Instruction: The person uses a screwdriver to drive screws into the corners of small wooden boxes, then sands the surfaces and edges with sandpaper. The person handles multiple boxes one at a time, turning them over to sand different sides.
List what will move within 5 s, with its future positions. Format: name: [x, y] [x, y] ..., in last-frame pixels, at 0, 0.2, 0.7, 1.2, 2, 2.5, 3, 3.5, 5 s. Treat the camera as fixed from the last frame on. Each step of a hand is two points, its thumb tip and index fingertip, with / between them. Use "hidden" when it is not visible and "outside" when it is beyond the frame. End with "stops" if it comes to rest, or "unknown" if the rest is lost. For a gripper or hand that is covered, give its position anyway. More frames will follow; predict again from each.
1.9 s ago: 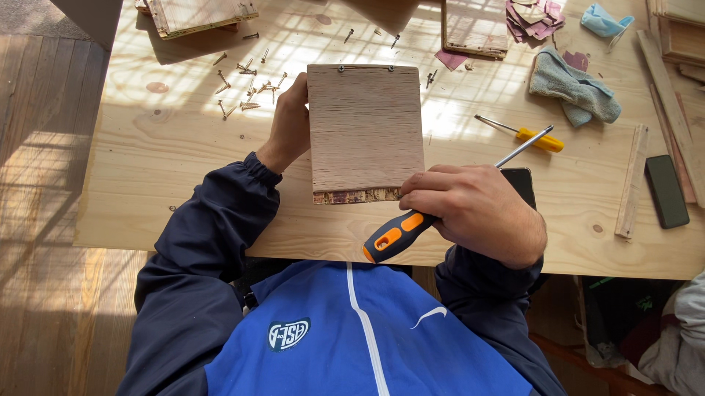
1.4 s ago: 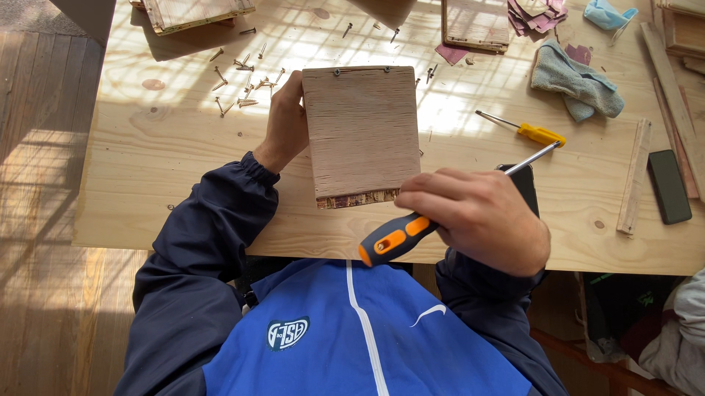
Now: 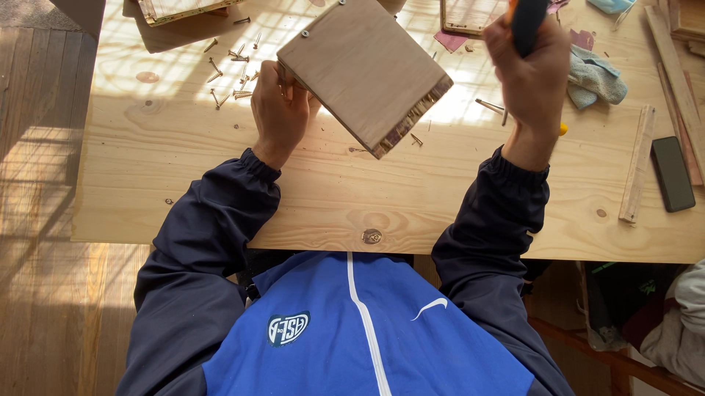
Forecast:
L-shaped plywood box section: [363, 75] [344, 57] [302, 54] [138, 161] [294, 174] [326, 120] stops
black and orange screwdriver: [524, 31] [461, 97] [432, 136] [424, 131] [367, 40] [509, 54] [485, 55] [484, 56] [479, 54]
small metal screw: [305, 34] [277, 18] [229, 15] [47, 140] [252, 156] [345, 127] [351, 129] [351, 128] [346, 131]
left hand: [298, 76]/[283, 88] [286, 66]/[272, 84] [261, 83]/[250, 77] [227, 128]/[218, 120] [219, 172]/[218, 160] [302, 148]/[304, 151] [312, 154]/[311, 136] stops
right hand: [486, 28]/[498, 45] [425, 103]/[447, 98] [413, 144]/[419, 136] [411, 141]/[408, 128] [342, 44]/[359, 51] [531, 25]/[524, 8] [496, 28]/[484, 16] [495, 24]/[480, 33] [563, 16]/[540, 17]

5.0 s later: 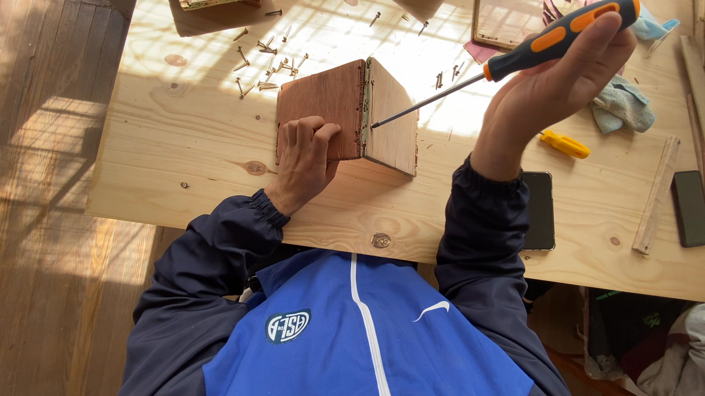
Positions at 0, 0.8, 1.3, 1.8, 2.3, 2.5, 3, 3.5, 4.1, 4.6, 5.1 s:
black and orange screwdriver: [518, 61] [517, 71] [520, 97] [523, 75] [521, 88] [520, 87] [520, 94] [521, 90] [522, 86] [522, 90] [521, 122]
small metal screw: [371, 126] [370, 127] [371, 125] [371, 126] [372, 127] [371, 126] [372, 128] [373, 130] [373, 129] [374, 128] [374, 154]
left hand: [333, 149]/[335, 128] [328, 149]/[337, 131] [327, 149]/[337, 130] [331, 148]/[338, 130] [329, 148]/[338, 130] [329, 149]/[338, 130] [331, 149]/[339, 131] [333, 151]/[341, 133] [331, 148]/[342, 131] [340, 120]/[335, 100] [334, 50]/[337, 87]
right hand: [613, 29]/[586, 29] [610, 56]/[633, 9] [661, 87]/[630, 71] [666, 34]/[618, 27] [660, 41]/[617, 51] [660, 40]/[618, 51] [644, 56]/[608, 75] [656, 49]/[601, 59] [669, 45]/[620, 43] [664, 36]/[615, 49] [648, 87]/[606, 76]

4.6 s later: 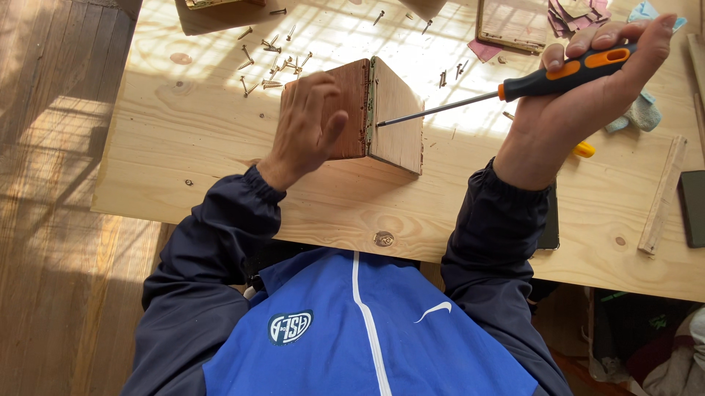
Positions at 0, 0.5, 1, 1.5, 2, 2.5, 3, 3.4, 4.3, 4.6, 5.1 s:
black and orange screwdriver: [527, 86] [525, 118] [464, 172] [455, 172] [452, 178] [453, 177] [457, 175] [453, 184] [457, 177] stops
small metal screw: [377, 124] [377, 151] [370, 147] stops
left hand: [343, 116]/[338, 97] [338, 46]/[341, 83] [345, 94]/[330, 112] [376, 126]/[333, 116] stops
right hand: [671, 30]/[620, 43] [655, 81]/[611, 70] [487, 187]/[480, 172] [459, 177]/[474, 171] [452, 188]/[465, 199] [455, 189]/[461, 199] [458, 180]/[468, 174] [452, 197]/[466, 206] [462, 188]/[471, 187] [461, 189]/[469, 172] [471, 194]/[466, 184]

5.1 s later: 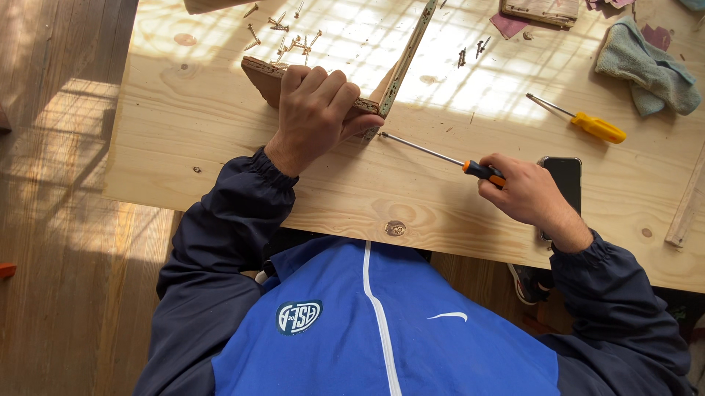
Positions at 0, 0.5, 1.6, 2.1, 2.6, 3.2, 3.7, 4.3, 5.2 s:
right hand: [487, 184]/[482, 173] [487, 188]/[476, 176] [489, 182]/[475, 180] [491, 184]/[495, 182] [485, 181]/[503, 160] [491, 177]/[509, 172] [484, 183]/[506, 175] [479, 186]/[494, 172] [484, 187]/[498, 179]

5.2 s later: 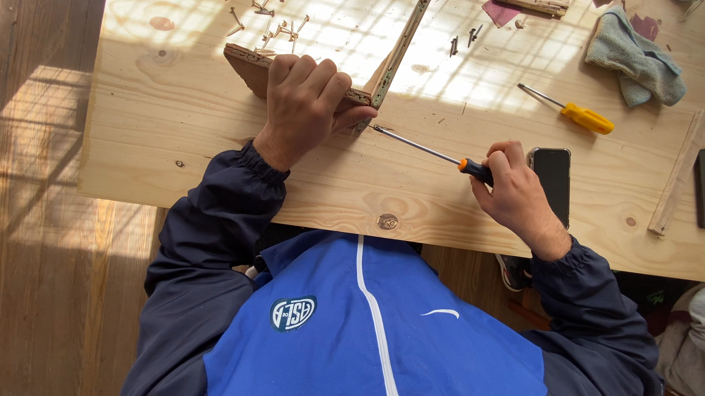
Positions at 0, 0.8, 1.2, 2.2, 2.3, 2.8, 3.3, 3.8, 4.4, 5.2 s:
right hand: [477, 179]/[491, 170] [476, 175]/[491, 166] [474, 177]/[487, 166] [478, 170]/[486, 164] [473, 171]/[482, 158] [473, 172]/[476, 161] [475, 178]/[482, 169] [483, 178]/[496, 171] [477, 176]/[483, 154] [479, 177]/[488, 156]

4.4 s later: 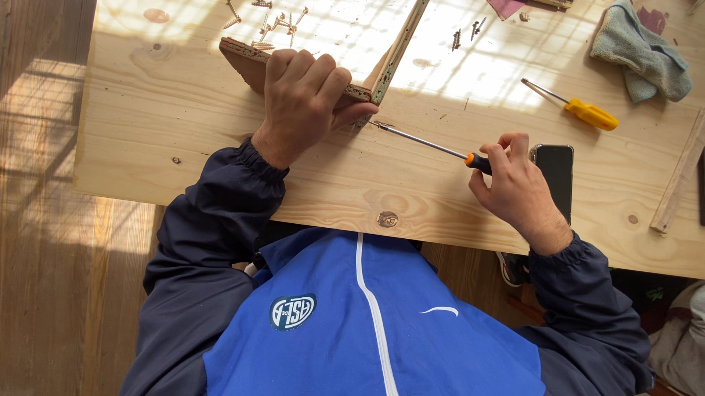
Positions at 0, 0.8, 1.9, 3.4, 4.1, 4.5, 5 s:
black and orange screwdriver: [471, 160] [473, 164] [471, 165] [404, 113] [405, 113] [406, 114] [447, 104]
right hand: [479, 174]/[486, 151] [481, 175]/[491, 153] [479, 172]/[493, 168] [375, 130]/[376, 137] [371, 136]/[379, 138] [373, 137]/[378, 140] [425, 125]/[442, 117]

